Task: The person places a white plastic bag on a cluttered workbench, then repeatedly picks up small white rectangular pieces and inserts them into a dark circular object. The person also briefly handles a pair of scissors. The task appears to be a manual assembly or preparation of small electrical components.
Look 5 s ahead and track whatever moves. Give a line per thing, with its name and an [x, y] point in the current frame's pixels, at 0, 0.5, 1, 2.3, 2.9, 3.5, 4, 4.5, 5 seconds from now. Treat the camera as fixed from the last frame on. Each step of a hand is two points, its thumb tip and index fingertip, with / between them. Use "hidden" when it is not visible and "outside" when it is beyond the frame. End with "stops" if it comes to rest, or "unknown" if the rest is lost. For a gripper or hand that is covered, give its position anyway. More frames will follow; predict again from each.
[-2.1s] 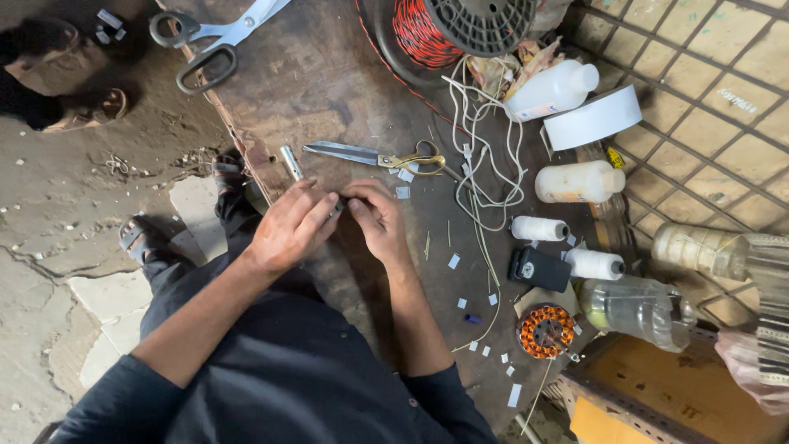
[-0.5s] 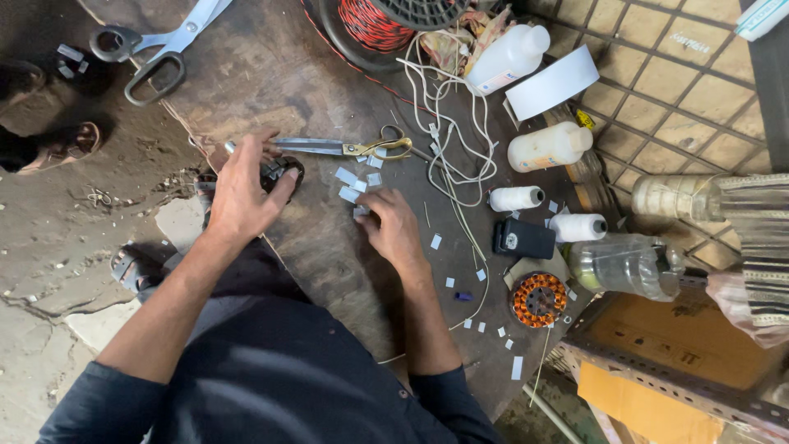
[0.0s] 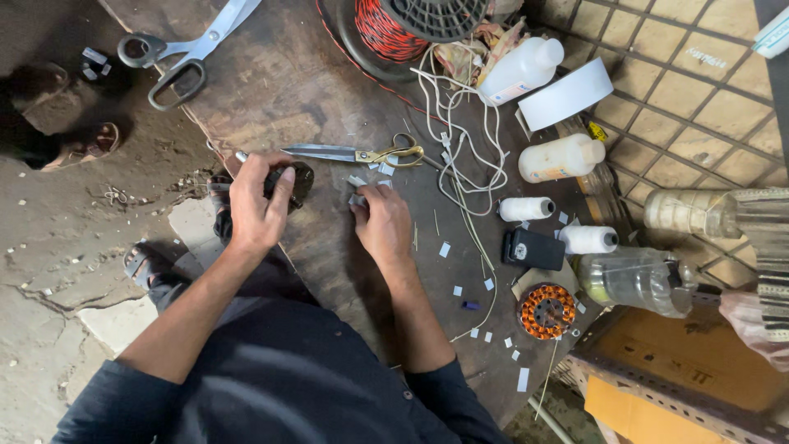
small white insulation piece: [356, 200] [353, 205] [366, 205] [349, 187] [322, 193] [311, 170] [299, 166] [313, 176] [298, 173]
left hand: [290, 174]/[285, 159] [290, 172]/[286, 160] [290, 172]/[286, 160] [299, 185]/[285, 150] [298, 174]/[286, 160] [293, 180]/[278, 165] [291, 182]/[275, 157] [274, 194]/[270, 153] [274, 183]/[291, 169]
right hand: [355, 206]/[360, 190] [358, 217]/[350, 195] [368, 208]/[367, 191] [353, 183]/[354, 182] [329, 191]/[329, 188] [314, 175]/[319, 171] [301, 175]/[306, 178] [315, 181]/[317, 173] [299, 186]/[300, 171]

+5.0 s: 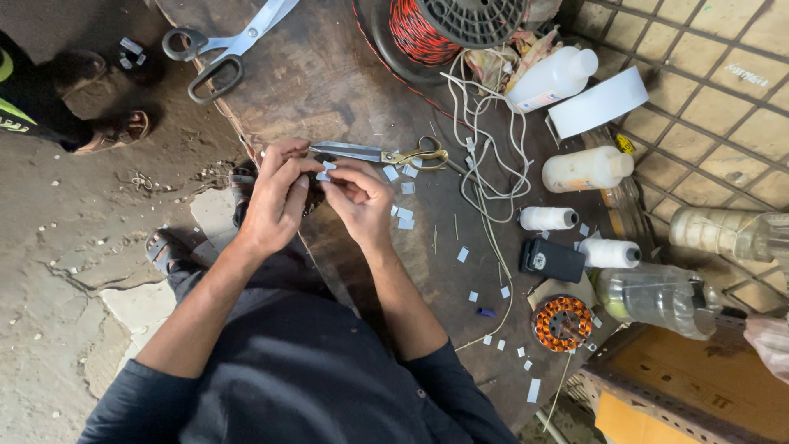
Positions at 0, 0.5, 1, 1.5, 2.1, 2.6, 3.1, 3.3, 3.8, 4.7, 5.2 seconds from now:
small white insulation piece: [382, 188] [382, 188] [382, 188] [382, 188] [382, 188] [379, 190] [335, 181] [322, 175] stops
left hand: [302, 181]/[319, 167] [305, 181]/[310, 152] [306, 178]/[310, 149] [305, 180]/[310, 150] [322, 172]/[302, 141] [321, 173]/[300, 143] [311, 169]/[315, 157] [305, 172]/[312, 158] [307, 171]/[308, 143] stops
right hand: [325, 184]/[327, 170] [328, 171]/[331, 173] [325, 175]/[330, 170] [325, 169]/[338, 149] [403, 182]/[405, 176] [383, 195]/[376, 180] [336, 195]/[340, 181] [325, 185]/[327, 175] [329, 172]/[329, 175] [328, 180]/[329, 174] [325, 172]/[345, 148]

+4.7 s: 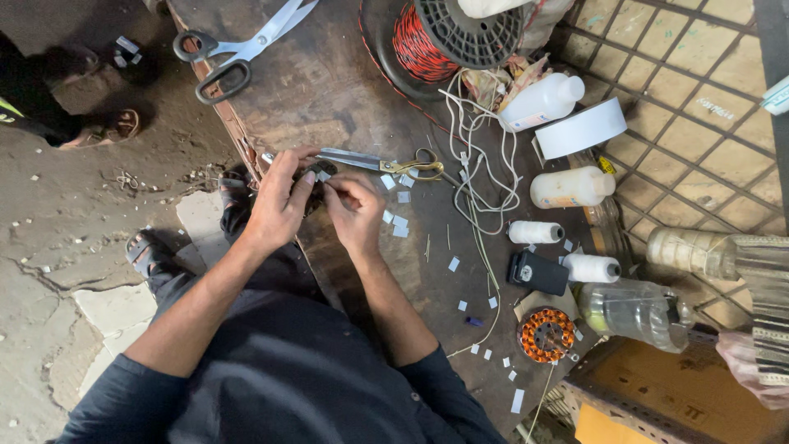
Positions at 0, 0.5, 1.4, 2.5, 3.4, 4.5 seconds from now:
small white insulation piece: [387, 216] [387, 216] [386, 215] [366, 200] [326, 178] [322, 173]
right hand: [326, 187]/[328, 181] [324, 178]/[345, 157] [388, 217]/[389, 207] [363, 214]/[367, 198] [330, 182]/[330, 183] [322, 177]/[324, 174]

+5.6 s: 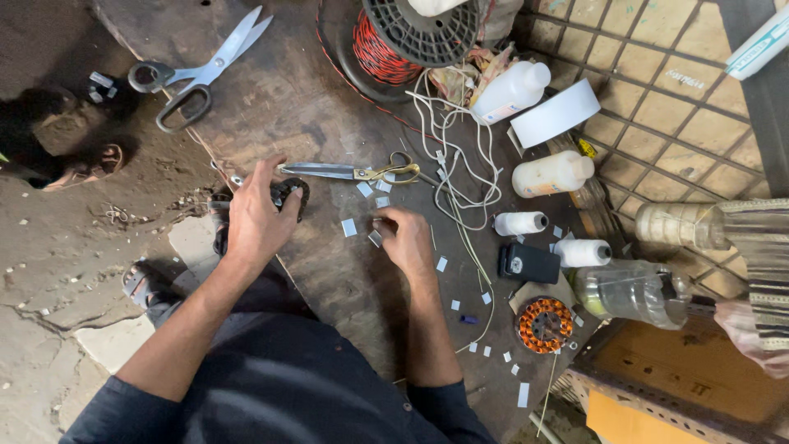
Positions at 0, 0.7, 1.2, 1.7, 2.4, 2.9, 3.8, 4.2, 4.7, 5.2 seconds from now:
small white insulation piece: [376, 234] [294, 196] [289, 192] [291, 191] hidden hidden hidden hidden hidden hidden
small white insulation piece: [382, 201] [382, 201] [382, 201] [382, 201] [382, 201] [382, 201] [385, 182] [385, 196] [385, 207] [304, 159]
left hand: [299, 193]/[281, 157] [276, 198]/[291, 189] [279, 195]/[279, 170] [279, 194]/[276, 169] [292, 202]/[274, 169] [291, 194]/[269, 162] [291, 195]/[266, 157] [291, 194]/[266, 155] [285, 198]/[257, 164] [285, 206]/[256, 176]
right hand: [377, 224]/[376, 213] [302, 204]/[303, 198] [295, 190]/[297, 193] [297, 198]/[298, 193] [335, 197]/[344, 179] [369, 241]/[378, 227] [386, 195]/[398, 162] [384, 207]/[392, 188] [396, 213]/[391, 206] [306, 165]/[306, 154]

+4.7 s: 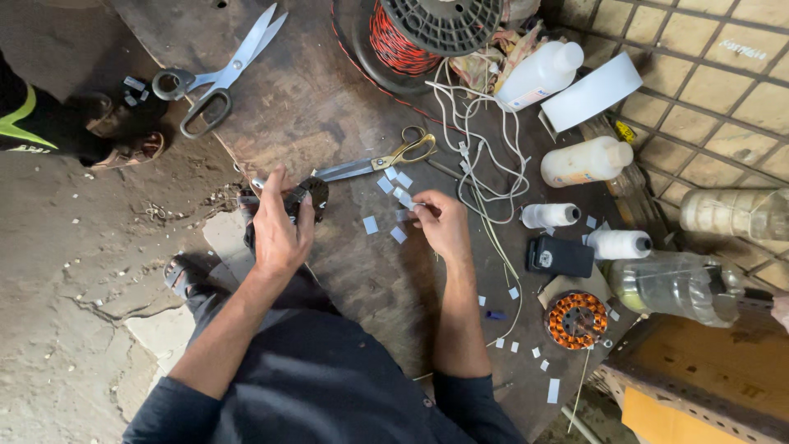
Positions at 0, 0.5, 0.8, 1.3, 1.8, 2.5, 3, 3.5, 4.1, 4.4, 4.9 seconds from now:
dark round stator with metal shaft: [306, 200] [304, 202] [335, 233] [341, 246] [343, 242] [340, 234] [317, 220] [317, 201] stops
small white insulation piece: [407, 201] [324, 157] [343, 185] [347, 200] [349, 198] [344, 191] [331, 159] [363, 198] [332, 184] stops
left hand: [306, 197]/[277, 164] [307, 204]/[277, 176] [340, 250]/[335, 236] [340, 260]/[349, 257] [345, 261]/[352, 256] [339, 246]/[348, 239] [332, 219]/[304, 187] [326, 201]/[308, 160] [309, 191]/[324, 185] [311, 190]/[324, 170] [311, 195]/[319, 165]
right hand: [418, 206]/[413, 200] [326, 162]/[325, 151] [348, 189]/[352, 181] [356, 205]/[365, 194] [357, 203]/[366, 191] [351, 197]/[363, 183] [337, 167]/[349, 147] [365, 201]/[368, 186] [332, 197]/[334, 190] [338, 193]/[339, 192] [340, 189]/[340, 193]

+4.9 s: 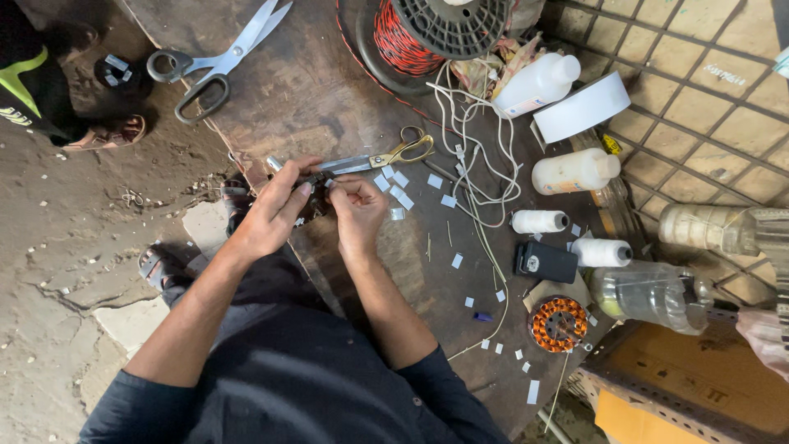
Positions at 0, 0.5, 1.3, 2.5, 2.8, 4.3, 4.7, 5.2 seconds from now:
small white insulation piece: [399, 179] [399, 179] [399, 179] [330, 193] [329, 184] hidden hidden hidden
left hand: [306, 190]/[317, 160] [303, 193]/[314, 162] [324, 201]/[311, 158] [307, 182]/[308, 170] [303, 188]/[319, 181] [307, 184]/[302, 157] [315, 188]/[291, 153] [313, 191]/[286, 153]
right hand: [335, 185]/[334, 189] [324, 197]/[328, 189] [389, 176]/[394, 171] [328, 207]/[332, 192] [326, 192]/[329, 189] [318, 186]/[335, 168] [435, 196]/[438, 186] [445, 204]/[453, 188]

